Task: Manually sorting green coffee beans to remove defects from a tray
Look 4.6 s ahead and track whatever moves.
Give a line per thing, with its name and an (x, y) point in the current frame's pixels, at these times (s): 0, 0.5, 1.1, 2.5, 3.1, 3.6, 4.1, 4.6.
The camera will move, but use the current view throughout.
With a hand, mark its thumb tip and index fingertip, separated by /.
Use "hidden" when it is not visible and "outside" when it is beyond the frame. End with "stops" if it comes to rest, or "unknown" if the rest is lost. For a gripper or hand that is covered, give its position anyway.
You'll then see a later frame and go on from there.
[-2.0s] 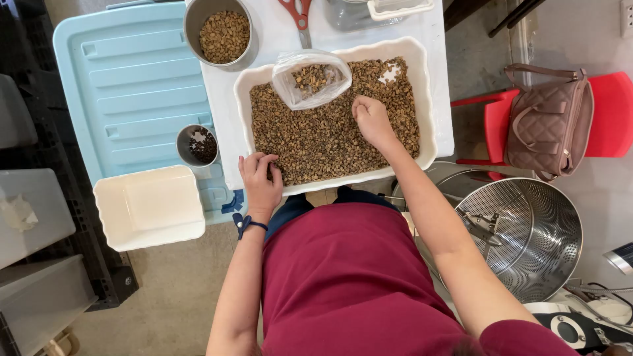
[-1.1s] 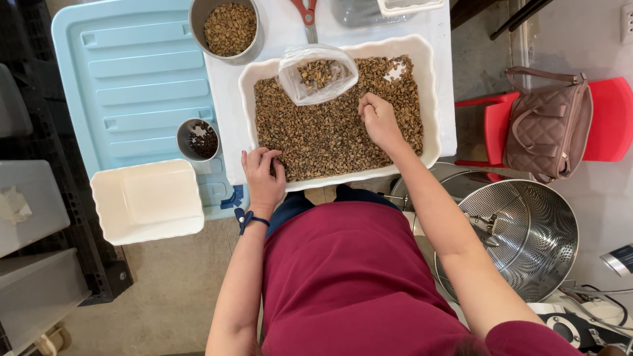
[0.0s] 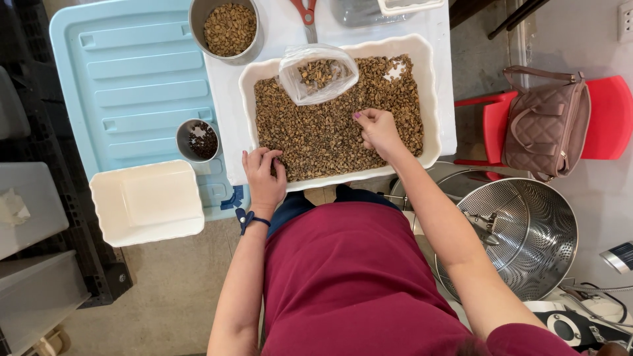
small handful of coffee beans: (355, 115) (357, 120) (356, 118) hidden hidden hidden hidden (355, 141)
right hand: (357, 115)/(353, 119) (364, 120)/(359, 121) (358, 125)/(352, 120) (372, 120)/(374, 120) (379, 136)/(373, 144) (366, 155)/(360, 153) (359, 159)/(358, 153) (358, 141)/(354, 142)

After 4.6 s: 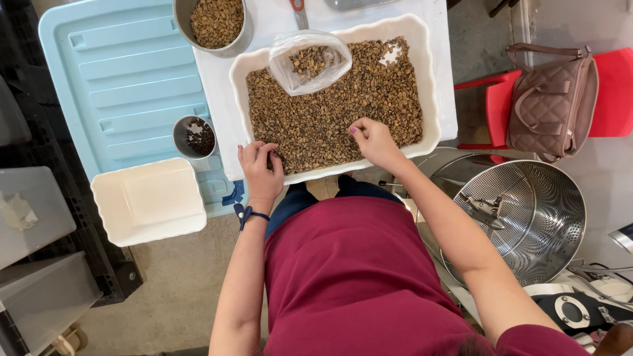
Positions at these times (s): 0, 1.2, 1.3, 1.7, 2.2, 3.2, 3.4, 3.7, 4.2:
small handful of coffee beans: (351, 130) hidden hidden hidden hidden hidden (331, 139) hidden hidden
right hand: (354, 130)/(350, 131) (335, 134)/(330, 133) (336, 134)/(332, 134) (346, 127)/(343, 131) (324, 143)/(322, 140) (342, 131)/(338, 141) (337, 142)/(330, 145) (325, 155)/(320, 155) (303, 157)/(297, 156)

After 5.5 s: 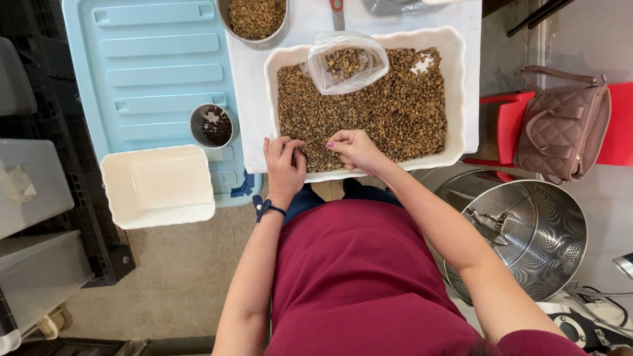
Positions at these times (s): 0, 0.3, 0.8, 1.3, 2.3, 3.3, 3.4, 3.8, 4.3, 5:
small handful of coffee beans: (328, 143) hidden hidden hidden hidden hidden (315, 147) (317, 146) hidden hidden
left hand: (296, 150)/(302, 144) (296, 151)/(302, 145) (295, 152)/(302, 146) (295, 151)/(302, 147) (284, 152)/(289, 134) (287, 151)/(291, 134) (287, 150)/(291, 134) (289, 150)/(290, 134) (287, 150)/(290, 134) (293, 149)/(296, 134)
right hand: (328, 145)/(327, 144) (348, 136)/(342, 144) (332, 136)/(324, 136) (326, 135)/(322, 135) (338, 139)/(338, 146) (315, 152)/(315, 150) (317, 149)/(313, 147) (323, 146)/(317, 144) (298, 114)/(303, 119) (236, 36)/(228, 24)

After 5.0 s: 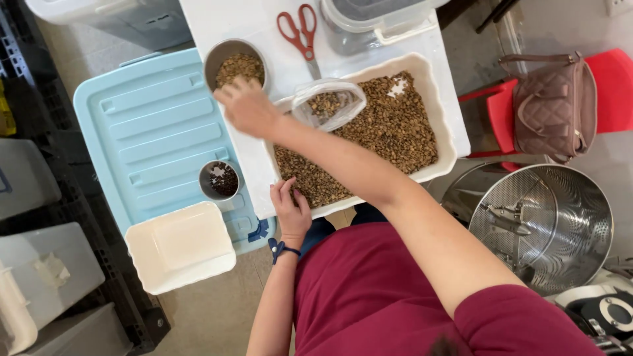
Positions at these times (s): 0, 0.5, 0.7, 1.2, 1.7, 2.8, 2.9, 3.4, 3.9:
right hand: (225, 106)/(216, 98) (402, 143)/(417, 122) (393, 148)/(402, 126) (321, 183)/(314, 167) (412, 129)/(414, 121) (394, 127)/(388, 125) (387, 122)/(381, 121) (371, 122)/(370, 115) (377, 122)/(373, 125)

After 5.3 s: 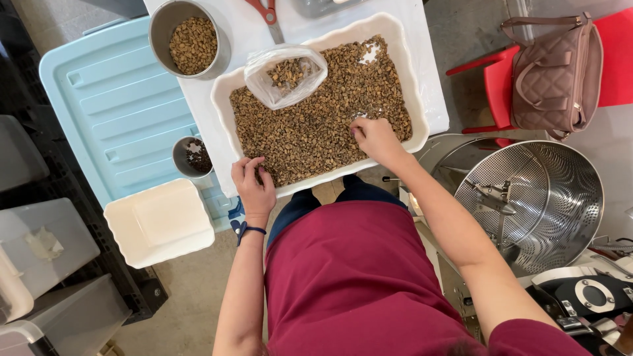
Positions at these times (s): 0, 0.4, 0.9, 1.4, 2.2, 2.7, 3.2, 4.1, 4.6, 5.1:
right hand: (356, 132)/(350, 131) (339, 134)/(334, 132) (343, 133)/(340, 131) (362, 112)/(357, 114) (348, 107)/(343, 103) (366, 108)/(358, 116) (341, 123)/(340, 118) (363, 117)/(355, 116) (358, 120)/(355, 119) (351, 119)/(355, 120)

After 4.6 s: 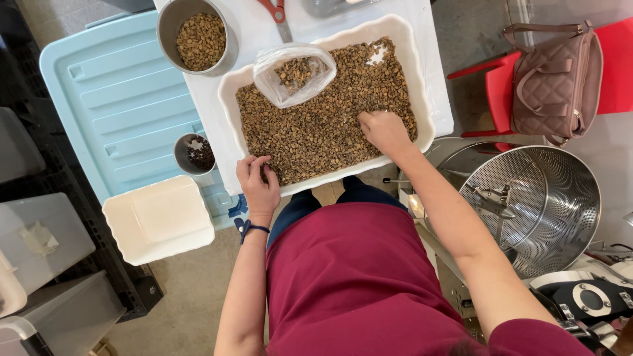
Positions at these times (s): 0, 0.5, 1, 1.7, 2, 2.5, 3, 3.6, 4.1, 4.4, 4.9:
right hand: (363, 121)/(360, 120) (357, 120)/(360, 121) (339, 145)/(334, 143) (339, 133)/(334, 139) (324, 141)/(318, 140) (324, 141)/(325, 140) (322, 138)/(318, 146) (296, 148)/(293, 144) (311, 132)/(308, 142) (314, 137)/(309, 148) (302, 156)/(300, 155)

